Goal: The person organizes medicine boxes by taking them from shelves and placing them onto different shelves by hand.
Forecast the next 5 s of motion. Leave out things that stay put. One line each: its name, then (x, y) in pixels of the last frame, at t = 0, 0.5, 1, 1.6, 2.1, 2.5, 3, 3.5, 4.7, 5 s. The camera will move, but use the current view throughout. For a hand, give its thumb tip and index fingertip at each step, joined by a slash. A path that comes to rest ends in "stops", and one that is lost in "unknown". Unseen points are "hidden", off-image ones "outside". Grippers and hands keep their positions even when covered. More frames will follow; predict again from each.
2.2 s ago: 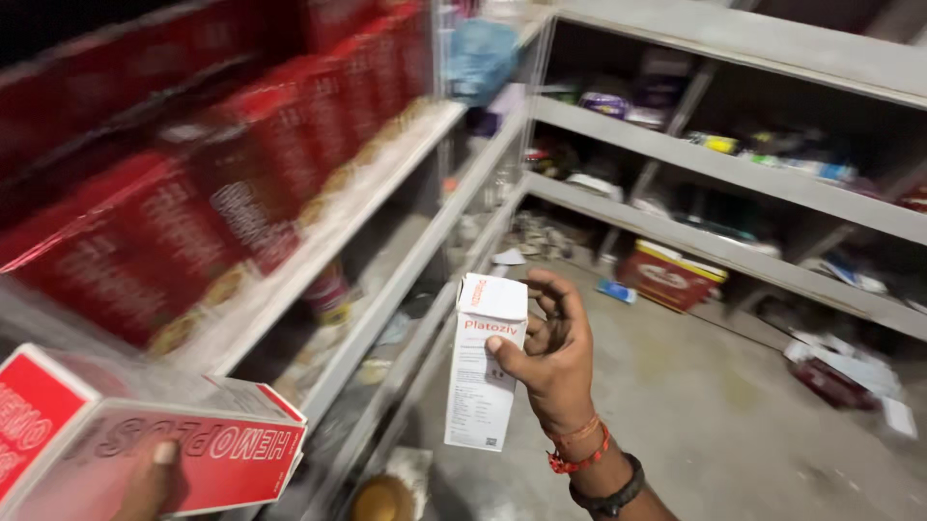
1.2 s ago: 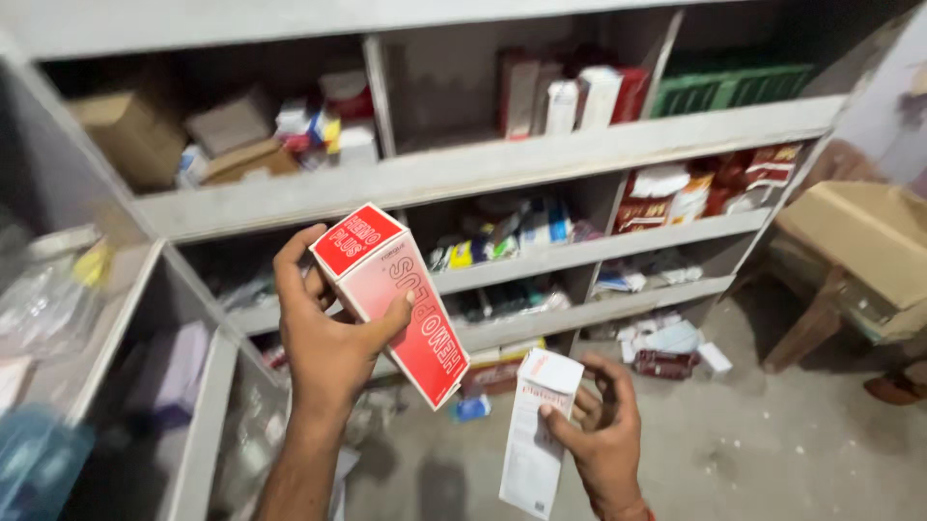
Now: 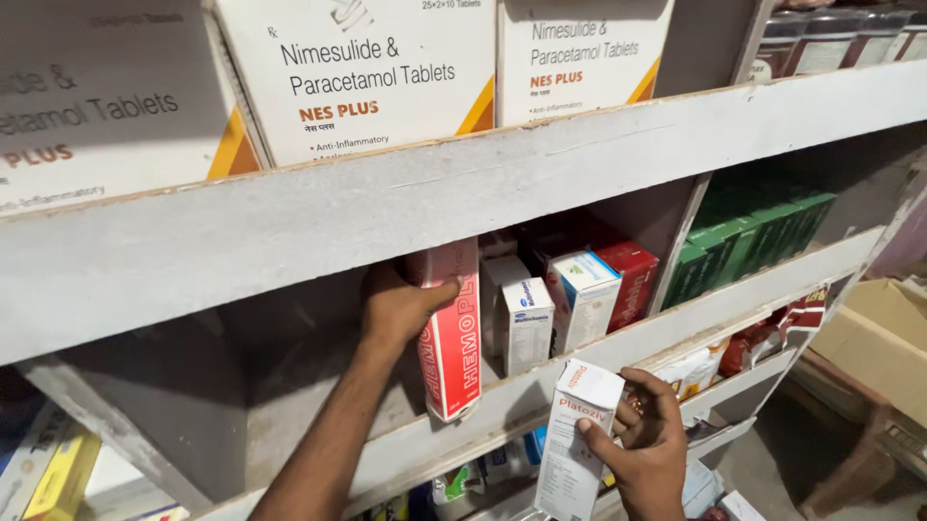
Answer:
red and white Hemo Plus box: (449, 330) (471, 308) (469, 299) (487, 278) stops
white Platoziv box: (577, 441) (567, 423) (550, 386) (470, 338) (495, 341) (495, 358) (531, 364) stops
left hand: (457, 285)/(420, 258) (491, 321)/(450, 288) (481, 366)/(450, 337) (475, 392)/(464, 349) (494, 400)/(495, 372) (472, 409)/(466, 377) outside/(382, 507) outside unknown
right hand: (585, 425)/(623, 374) (585, 414)/(621, 369) (571, 378)/(608, 329) (484, 352)/(469, 301) (515, 365)/(555, 340) (523, 389)/(539, 364) (497, 515)/(484, 504) outside unknown

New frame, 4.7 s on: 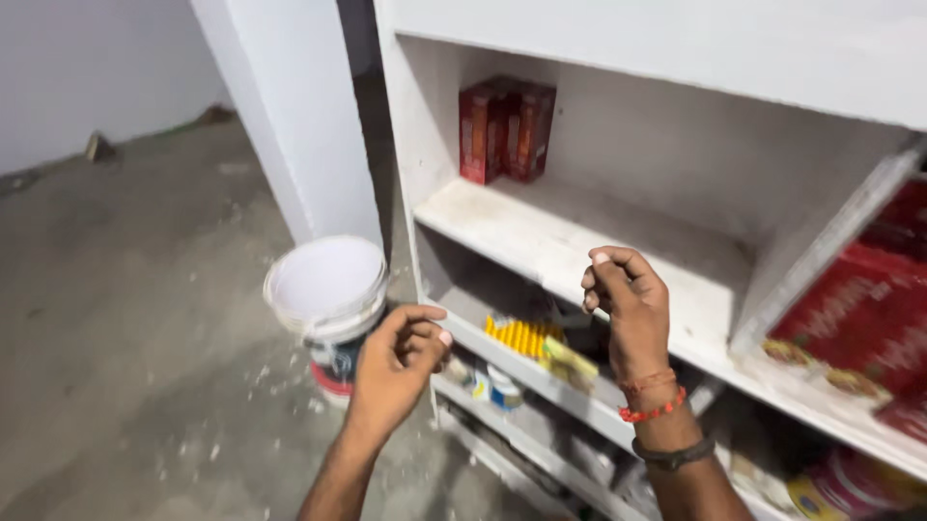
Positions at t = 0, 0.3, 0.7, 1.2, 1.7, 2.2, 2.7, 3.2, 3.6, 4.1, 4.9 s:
maroon Hemo Forte box: (479, 135) (479, 135) (474, 106) (474, 129) (492, 180) (686, 466) outside hidden hidden hidden hidden
maroon Hemo Forte box: (530, 133) (530, 133) (522, 128) (527, 137) (583, 182) outside hidden hidden hidden hidden hidden
left hand: (444, 337)/(441, 316) (422, 201)/(418, 181) (444, 119)/(438, 78) (433, 110)/(441, 86) (457, 117)/(454, 60) (723, 400)/(774, 281) outside unknown
right hand: (602, 260)/(591, 258) (522, 153)/(532, 145) (489, 106)/(521, 52) (485, 106)/(504, 69) (510, 135)/(556, 92) (840, 489)/outside unknown

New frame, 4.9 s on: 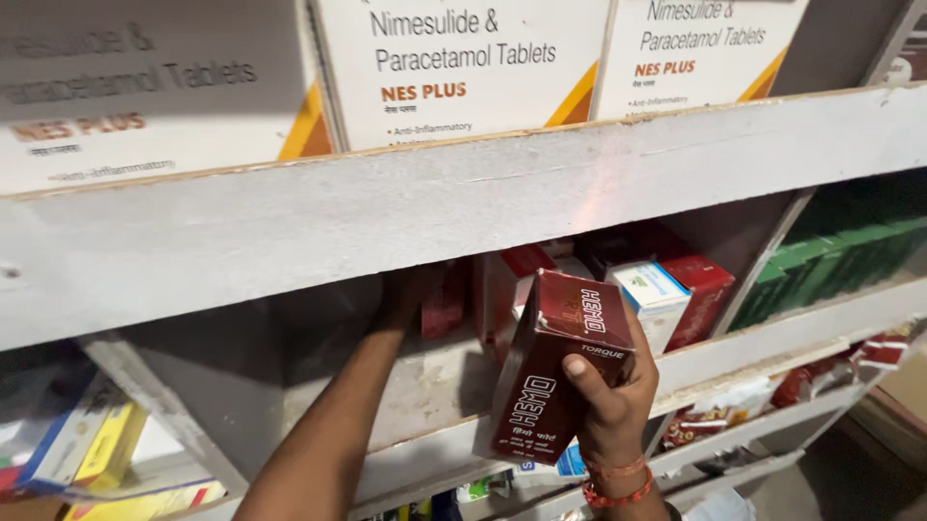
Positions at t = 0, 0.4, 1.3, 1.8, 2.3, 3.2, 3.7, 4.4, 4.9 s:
maroon Hemo Forte box: (562, 365) (557, 358) (436, 315) (452, 296) (470, 300) stops
left hand: (453, 288)/(429, 251) (466, 319)/(452, 277) (448, 354)/(436, 322) (450, 322)/(434, 292) (400, 440)/(387, 424) unknown
right hand: (572, 354)/(604, 292) (563, 355)/(602, 285) (484, 332)/(533, 282) (515, 351)/(520, 315) (504, 422)/(515, 398) unknown

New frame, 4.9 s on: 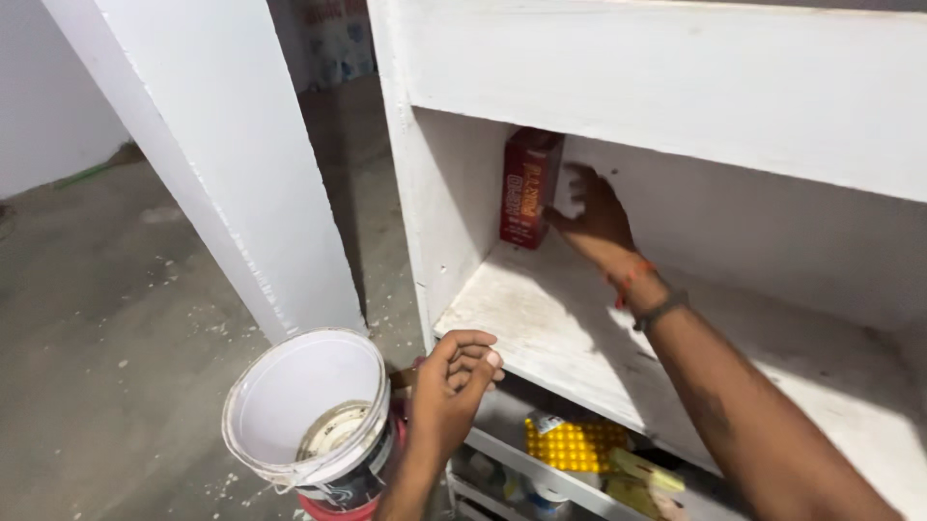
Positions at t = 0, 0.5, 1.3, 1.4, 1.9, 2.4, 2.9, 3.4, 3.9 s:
maroon Hemo Forte box: (530, 188) (580, 187) outside outside hidden hidden hidden hidden hidden
left hand: (496, 363)/(494, 345) (517, 302)/(521, 288) outside/(840, 480) outside unknown
right hand: (545, 213)/(568, 173) (576, 201)/(607, 165) outside outside unknown

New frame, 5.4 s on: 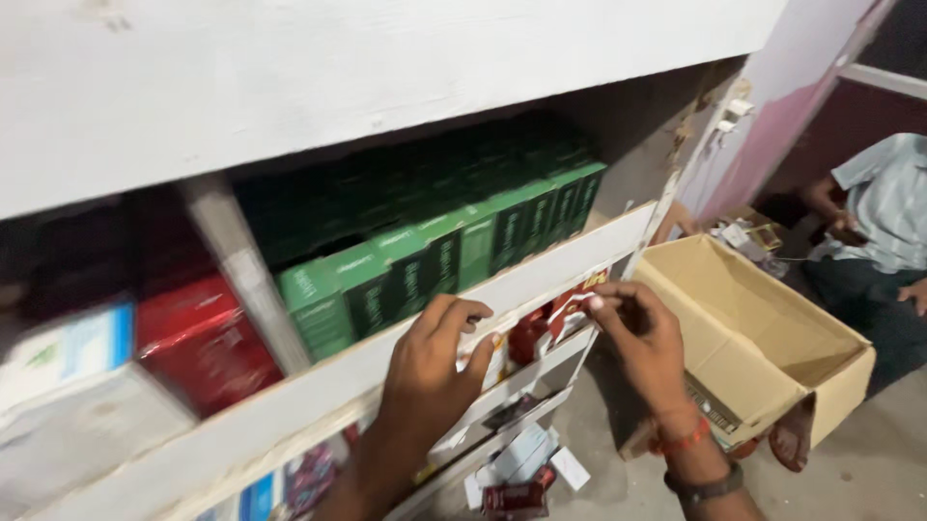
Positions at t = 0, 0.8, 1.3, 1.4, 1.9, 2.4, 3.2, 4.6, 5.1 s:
green Livoline box: (558, 211) (560, 181) (633, 189) (646, 216) outside hidden hidden hidden hidden
green Livoline box: (582, 200) (588, 169) (660, 168) (671, 184) outside hidden hidden hidden hidden
left hand: (491, 342)/(484, 317) (546, 192)/(551, 166) (617, 223)/(617, 173) (644, 248)/(614, 199) outside unknown
right hand: (599, 306)/(599, 296) (580, 192)/(593, 155) (635, 208)/(651, 145) (656, 223)/(648, 158) outside unknown

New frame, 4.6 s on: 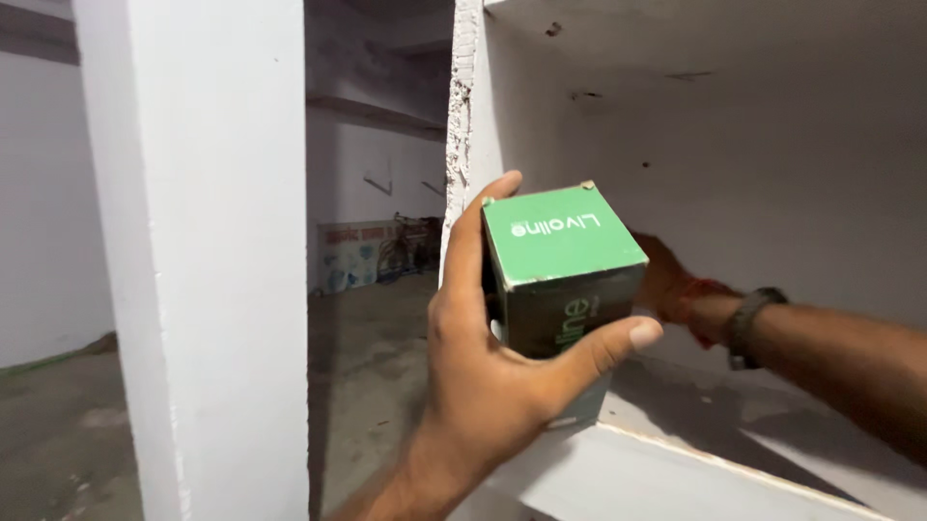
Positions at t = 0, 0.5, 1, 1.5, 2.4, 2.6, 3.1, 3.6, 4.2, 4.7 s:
green Livoline box: (565, 297) (584, 259) (637, 277) (654, 285) hidden hidden hidden hidden hidden hidden
left hand: (648, 320)/(519, 175) (711, 247)/(555, 143) (684, 413)/(646, 320) (635, 499)/(646, 485) unknown
right hand: (572, 261)/(570, 233) (668, 327)/(622, 249) (637, 292)/(695, 247) (758, 324)/(807, 310) unknown

